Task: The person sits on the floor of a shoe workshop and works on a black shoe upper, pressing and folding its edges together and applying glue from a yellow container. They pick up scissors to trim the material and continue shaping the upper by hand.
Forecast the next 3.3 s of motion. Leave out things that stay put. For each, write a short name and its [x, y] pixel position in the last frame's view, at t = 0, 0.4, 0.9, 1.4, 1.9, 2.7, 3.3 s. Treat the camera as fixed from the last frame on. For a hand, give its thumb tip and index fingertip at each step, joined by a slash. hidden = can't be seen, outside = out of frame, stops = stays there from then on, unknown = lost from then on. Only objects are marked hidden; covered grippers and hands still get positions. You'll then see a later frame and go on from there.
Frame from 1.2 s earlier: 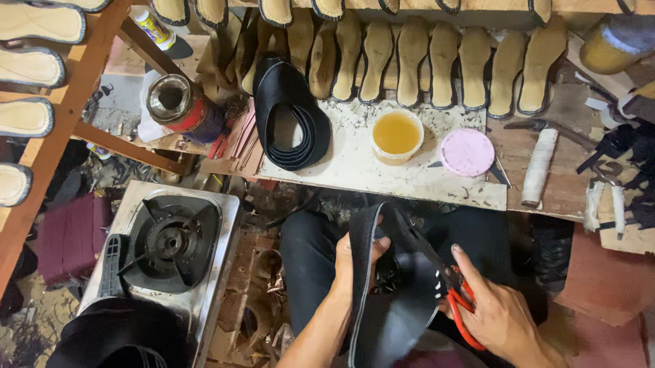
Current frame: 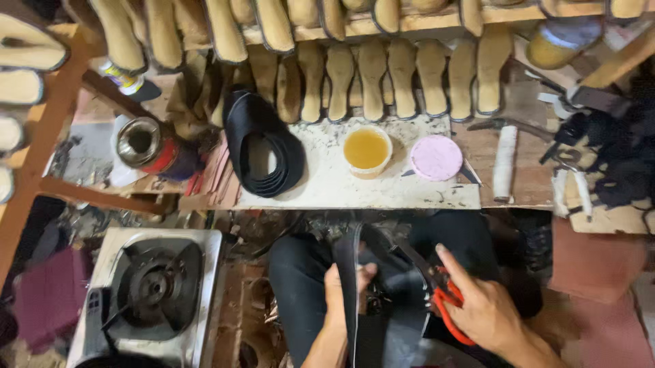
red-handled scissors: [435, 287] [572, 178] [549, 163] stops
black shoe upper with grey lining: [381, 296] [357, 294] [379, 291] [387, 291] [362, 294] [356, 294] [349, 304]
left hand: [373, 267]/[364, 252] [354, 265]/[348, 240] [383, 256]/[379, 243] [381, 265]/[380, 249] [377, 255]/[371, 246] [383, 256]/[373, 252] [378, 263]/[372, 248]
right hand: [432, 301]/[445, 241] [558, 199]/[608, 156] [464, 210]/[470, 182] [436, 217]/[434, 197] [408, 255]/[406, 221] [400, 255]/[393, 223] [393, 252]/[380, 215]

